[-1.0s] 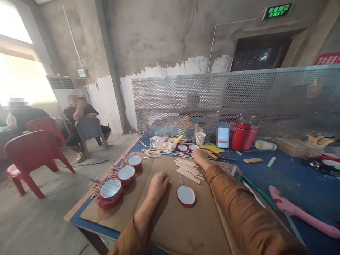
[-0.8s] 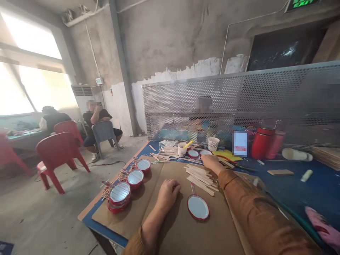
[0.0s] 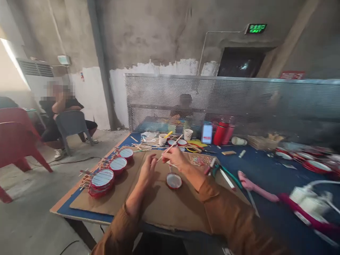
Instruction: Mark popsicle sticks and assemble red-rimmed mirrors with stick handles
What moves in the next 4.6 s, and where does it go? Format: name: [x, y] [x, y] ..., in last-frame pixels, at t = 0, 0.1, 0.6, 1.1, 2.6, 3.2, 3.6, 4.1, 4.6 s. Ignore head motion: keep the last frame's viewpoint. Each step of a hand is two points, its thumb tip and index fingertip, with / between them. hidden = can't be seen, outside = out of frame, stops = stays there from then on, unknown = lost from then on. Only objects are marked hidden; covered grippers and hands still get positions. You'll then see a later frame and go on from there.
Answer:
long thin wooden stick: [170, 148] [169, 154] [168, 162] [169, 165] [157, 156] [168, 170] [167, 173] stops
green-handled cutting pliers: [226, 174] [226, 174] [226, 174] [218, 168] [158, 191] [197, 200] [196, 199] [194, 193] [190, 191]
left hand: [156, 160]/[157, 156] [158, 161]/[160, 159] [160, 170]/[160, 175] [160, 172]/[160, 176] [153, 168]/[151, 175] [156, 180]/[159, 184] stops
right hand: [162, 152]/[162, 155] [157, 158]/[157, 164] [201, 160]/[203, 162] [222, 162]/[225, 162] [151, 191]/[151, 179] [191, 196]/[193, 194] [190, 195]/[189, 195] [191, 190]/[187, 189] [189, 191]/[185, 189]

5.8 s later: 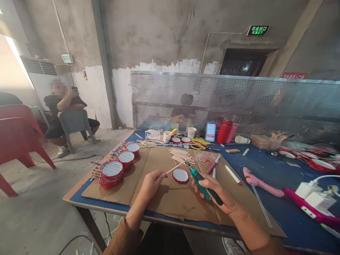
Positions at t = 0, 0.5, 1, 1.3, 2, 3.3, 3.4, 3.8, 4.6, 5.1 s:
long thin wooden stick: [176, 166] [176, 168] [176, 171] [177, 173] [178, 177] [176, 172] stops
green-handled cutting pliers: [200, 181] [201, 182] [204, 184] [204, 186] [204, 187] [201, 181] stops
left hand: [165, 173]/[167, 179] [165, 173]/[167, 179] [165, 175]/[167, 181] [165, 175]/[166, 181] [164, 175]/[165, 181] [164, 175]/[161, 180] [164, 175]/[161, 180] [163, 175]/[161, 180] [163, 176]/[160, 181] [163, 176]/[161, 178]
right hand: [199, 181]/[194, 180] [200, 180]/[195, 180] [201, 183]/[198, 181] [198, 184]/[196, 183] [197, 188]/[198, 183] [196, 183]/[192, 178] stops

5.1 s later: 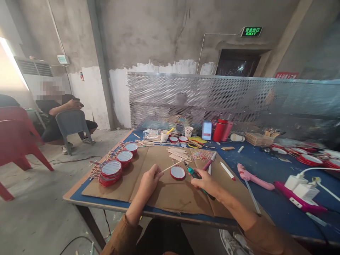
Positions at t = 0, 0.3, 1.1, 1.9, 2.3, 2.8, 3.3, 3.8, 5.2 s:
long thin wooden stick: [171, 167] [171, 167] [164, 164] [150, 162] [144, 163] stops
short wooden stick piece: hidden hidden hidden hidden hidden hidden [168, 163] [162, 172] [165, 169]
green-handled cutting pliers: [195, 176] [196, 177] [201, 175] [200, 165] [206, 168] stops
left hand: [161, 173]/[159, 176] [161, 173]/[159, 179] [159, 171]/[160, 173] [146, 166]/[148, 166] [152, 167]/[155, 161] [157, 170]/[158, 172] [160, 172]/[163, 165] [159, 173]/[159, 176] [163, 171]/[161, 178]
right hand: [192, 181]/[190, 178] [193, 181]/[189, 176] [195, 176]/[193, 174] [198, 164]/[204, 160] [181, 160]/[178, 162] [181, 160]/[177, 161] [172, 165]/[170, 165] [173, 161]/[170, 162] [250, 177]/[253, 178]

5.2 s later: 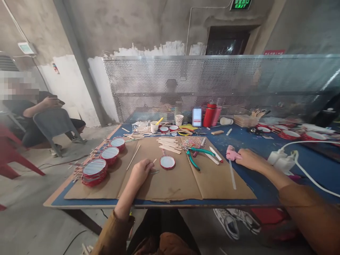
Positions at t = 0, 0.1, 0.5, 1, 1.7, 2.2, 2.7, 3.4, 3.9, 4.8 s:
pink hot glue gun: [235, 155] [238, 151] [217, 153] [179, 171] [171, 175] [171, 174] [171, 175] [171, 175] [172, 174] [196, 168]
right hand: [237, 158]/[240, 158] [237, 155]/[242, 156] [211, 156]/[209, 153] [175, 178]/[175, 181] [167, 186]/[171, 184] [168, 186]/[171, 183] [168, 184]/[173, 185] [169, 183]/[173, 185] [169, 185]/[174, 185] [191, 177]/[188, 175]

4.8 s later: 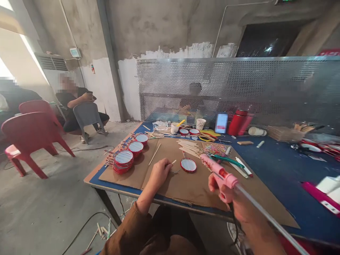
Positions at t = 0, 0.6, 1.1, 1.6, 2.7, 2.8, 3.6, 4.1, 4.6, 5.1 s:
short wooden stick piece: [174, 162] [172, 162] [172, 162] [173, 162] [183, 156] [182, 155] [185, 151] [185, 150] [183, 149] [184, 152]
pink hot glue gun: [223, 176] [277, 177] [274, 177] stops
red-rimmed round mirror: [189, 165] [189, 165] [189, 165] [189, 165] [189, 165] [189, 165] [189, 165] [189, 165] [187, 163] [196, 151]
left hand: [170, 165]/[170, 170] [170, 164]/[169, 169] [169, 164]/[169, 169] [169, 165]/[169, 169] [177, 160]/[178, 160] unknown
right hand: [219, 185]/[212, 183] [276, 182]/[284, 180] unknown

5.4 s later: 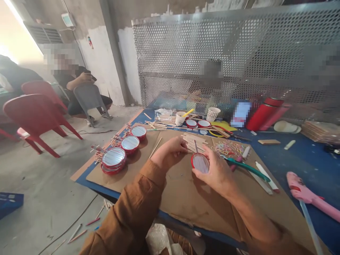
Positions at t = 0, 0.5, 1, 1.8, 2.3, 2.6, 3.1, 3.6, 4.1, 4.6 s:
red-rimmed round mirror: [200, 164] [195, 172] [197, 169] [195, 172] [194, 172] stops
right hand: [195, 167]/[201, 146] [192, 173]/[195, 153] [190, 173]/[196, 151] [190, 176]/[193, 154] stops

